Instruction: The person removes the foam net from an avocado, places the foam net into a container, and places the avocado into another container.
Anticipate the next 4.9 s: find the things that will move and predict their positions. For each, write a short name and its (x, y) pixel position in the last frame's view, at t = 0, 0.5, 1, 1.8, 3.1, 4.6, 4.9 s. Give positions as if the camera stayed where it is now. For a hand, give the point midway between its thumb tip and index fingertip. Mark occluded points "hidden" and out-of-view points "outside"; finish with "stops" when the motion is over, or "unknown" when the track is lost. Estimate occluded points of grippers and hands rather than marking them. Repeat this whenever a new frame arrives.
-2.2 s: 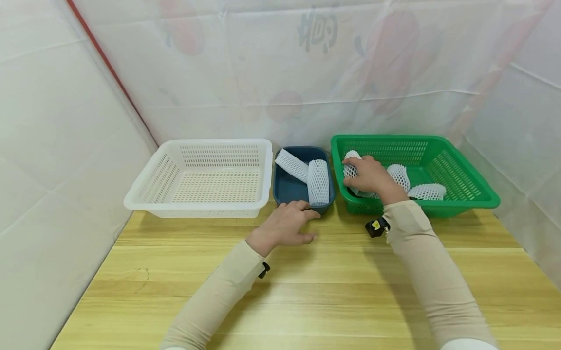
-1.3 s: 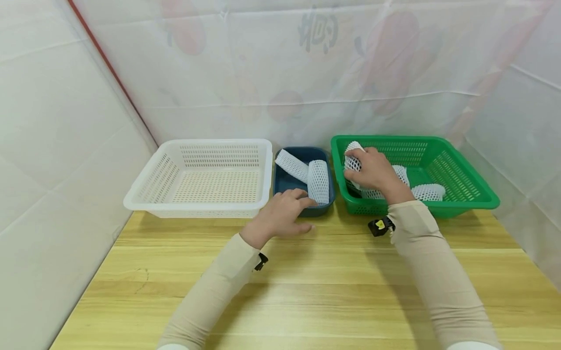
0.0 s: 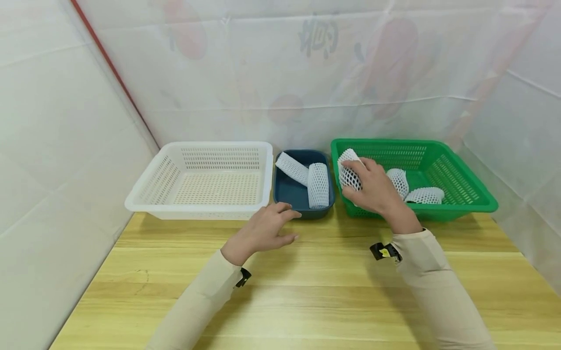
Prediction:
dark green avocado: (352, 176) (349, 181) (344, 189) (329, 202) (306, 224) (303, 230) (303, 229)
white foam net sleeve: (351, 173) (348, 180) (343, 186) (327, 200) (304, 222) (302, 229) (302, 229)
left hand: (303, 228) (296, 232) (289, 235) (272, 238) (250, 238) stops
right hand: (350, 175) (346, 184) (342, 192) (330, 208) (310, 230) stops

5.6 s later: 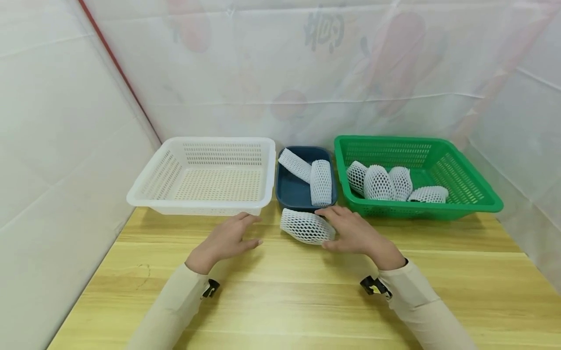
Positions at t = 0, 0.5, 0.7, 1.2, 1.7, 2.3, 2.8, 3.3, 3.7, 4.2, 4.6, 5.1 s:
dark green avocado: (307, 227) (307, 227) (307, 227) (307, 227) (307, 227) (307, 229) (307, 230) (306, 231) (303, 230) (296, 230) stops
left hand: (264, 234) (274, 234) (277, 234) (281, 225) (284, 223) (291, 233) (291, 235) (292, 235) (290, 233) stops
right hand: (324, 231) (328, 232) (329, 231) (328, 233) (330, 229) (330, 226) (328, 225) (331, 227) (335, 228) (342, 229) (342, 229) (335, 228)

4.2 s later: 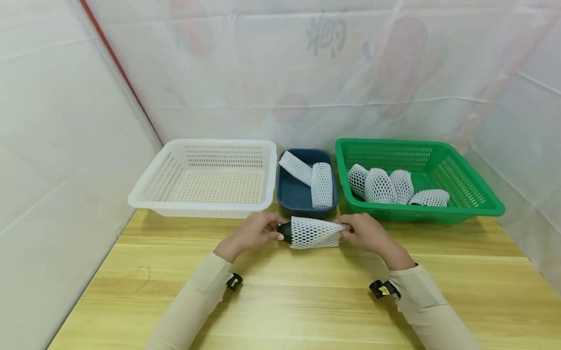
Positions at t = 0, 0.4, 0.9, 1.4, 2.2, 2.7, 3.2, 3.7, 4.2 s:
dark green avocado: (297, 232) (296, 232) (294, 233) (296, 231) (294, 232) (283, 235) (277, 237) (272, 235) (270, 229)
white foam net sleeve: (315, 233) (315, 233) (314, 234) (311, 235) (310, 235) (318, 233) (323, 233) (322, 224) (315, 202)
left hand: (287, 234) (285, 234) (289, 233) (297, 234) (296, 236) (285, 239) (278, 241) (275, 239) (272, 233)
right hand: (343, 232) (343, 232) (335, 231) (317, 234) (316, 232) (326, 228) (332, 228) (333, 219) (329, 193)

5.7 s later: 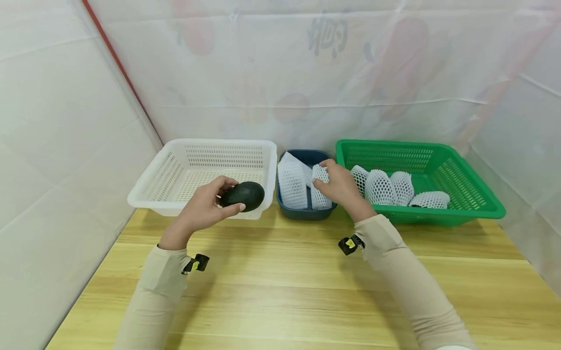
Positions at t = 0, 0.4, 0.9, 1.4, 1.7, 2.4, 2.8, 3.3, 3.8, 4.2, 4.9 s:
dark green avocado: (244, 196) (237, 191) (232, 191) (224, 197) stops
left hand: (243, 198) (237, 192) (231, 189) (229, 191) (236, 195) (254, 201) (267, 202) (279, 202) (295, 208) (302, 212) (312, 223)
right hand: (321, 171) (308, 182) (296, 189) (290, 193) (294, 194) (312, 197) (324, 195) (343, 189) (360, 185) (366, 185) (374, 184)

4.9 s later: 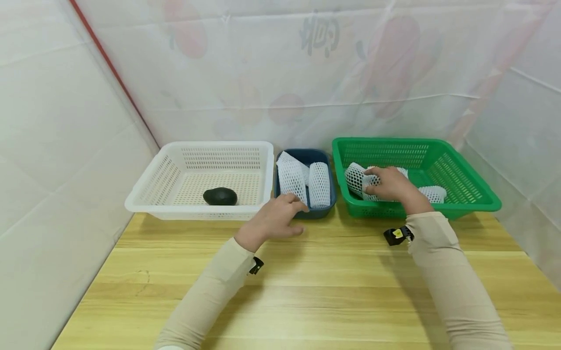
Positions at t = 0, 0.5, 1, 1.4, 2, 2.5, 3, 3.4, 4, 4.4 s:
avocado wrapped in white foam net: (372, 185) (371, 184) (371, 183) (374, 175) (373, 176) (372, 172) (358, 174) (349, 176) (336, 182) (328, 193)
left hand: (310, 222) (313, 225) (314, 224) (317, 211) (317, 215) (309, 222) (298, 222) (292, 224) (285, 233) (277, 239)
right hand: (371, 181) (368, 187) (368, 188) (371, 177) (370, 177) (368, 174) (356, 177) (348, 180) (335, 188) (325, 197)

